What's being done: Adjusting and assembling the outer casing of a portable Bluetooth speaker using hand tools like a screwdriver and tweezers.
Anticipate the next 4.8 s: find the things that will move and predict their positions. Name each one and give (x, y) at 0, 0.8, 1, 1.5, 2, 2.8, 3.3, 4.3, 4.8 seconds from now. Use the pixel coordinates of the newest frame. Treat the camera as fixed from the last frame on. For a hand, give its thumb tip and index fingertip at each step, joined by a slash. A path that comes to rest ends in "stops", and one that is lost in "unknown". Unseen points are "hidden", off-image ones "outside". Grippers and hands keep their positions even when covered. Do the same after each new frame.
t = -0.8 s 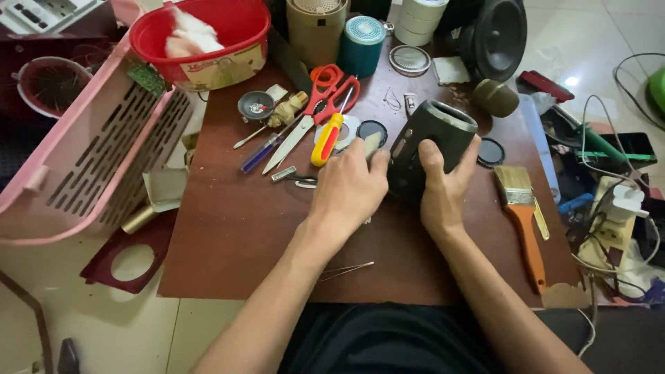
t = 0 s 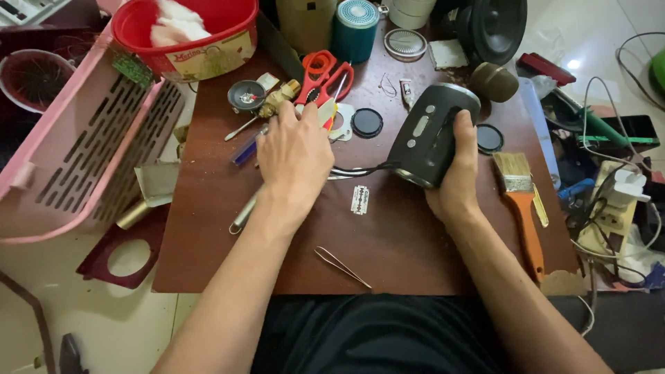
black portable Bluetooth speaker: (433, 135) (425, 143) (423, 144) (425, 142) (413, 148) (445, 138) (431, 140) stops
double-edge razor blade: (359, 199) (362, 193) (364, 193) (362, 187) (360, 180) (361, 144) (401, 139) (407, 134) (402, 139)
left hand: (320, 132)/(313, 117) (368, 202)/(350, 192) (370, 205)/(351, 193) (363, 200)/(356, 190) (356, 186)/(360, 187) (361, 148)/(360, 149) (399, 142)/(397, 143) (404, 136)/(402, 138) (400, 143)/(397, 147)
right hand: (469, 108)/(445, 121) (442, 123)/(441, 115) (437, 123)/(439, 116) (444, 120)/(439, 115) (406, 117)/(415, 119) (483, 153)/(497, 124) (483, 100)/(437, 110) (477, 97)/(435, 122) (479, 97)/(437, 116)

